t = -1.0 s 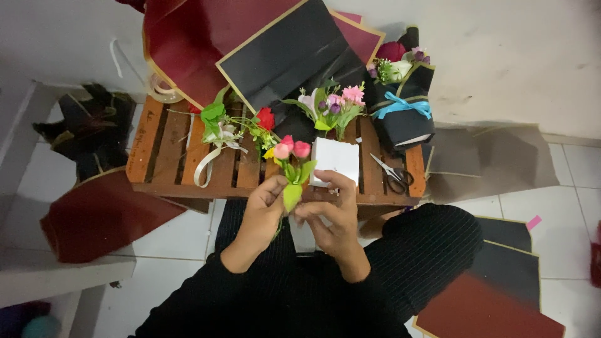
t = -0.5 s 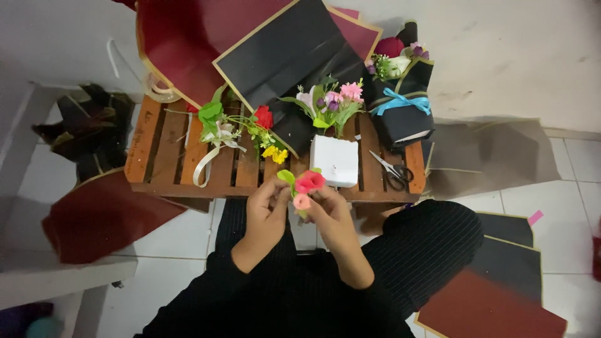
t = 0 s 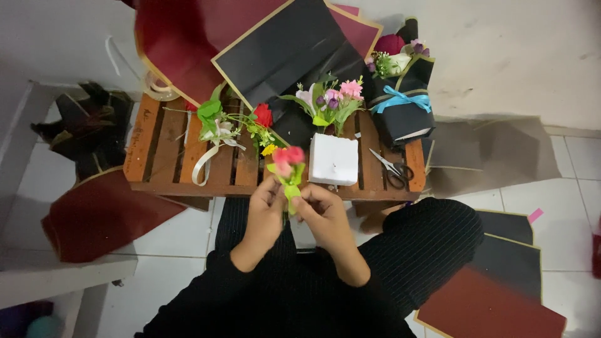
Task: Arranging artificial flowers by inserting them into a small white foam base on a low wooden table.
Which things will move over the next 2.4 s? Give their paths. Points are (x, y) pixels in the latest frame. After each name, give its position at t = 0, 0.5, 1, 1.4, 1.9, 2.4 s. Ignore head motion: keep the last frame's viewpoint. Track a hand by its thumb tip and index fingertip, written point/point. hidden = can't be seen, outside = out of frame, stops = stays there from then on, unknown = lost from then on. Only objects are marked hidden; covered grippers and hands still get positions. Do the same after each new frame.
pink rosebud sprig with green leaves: (288, 170) (294, 182) (288, 174) (278, 171) (295, 194) (290, 192)
left hand: (285, 183)/(296, 184) (287, 185)/(295, 187) (287, 188)/(295, 179) (285, 184)/(290, 182) (297, 198)/(301, 192) (293, 200)/(296, 188)
right hand: (291, 200)/(296, 214) (310, 190)/(299, 197) (295, 198)/(296, 208) (315, 183)/(308, 183) (302, 190)/(299, 191) (325, 188)/(324, 188)

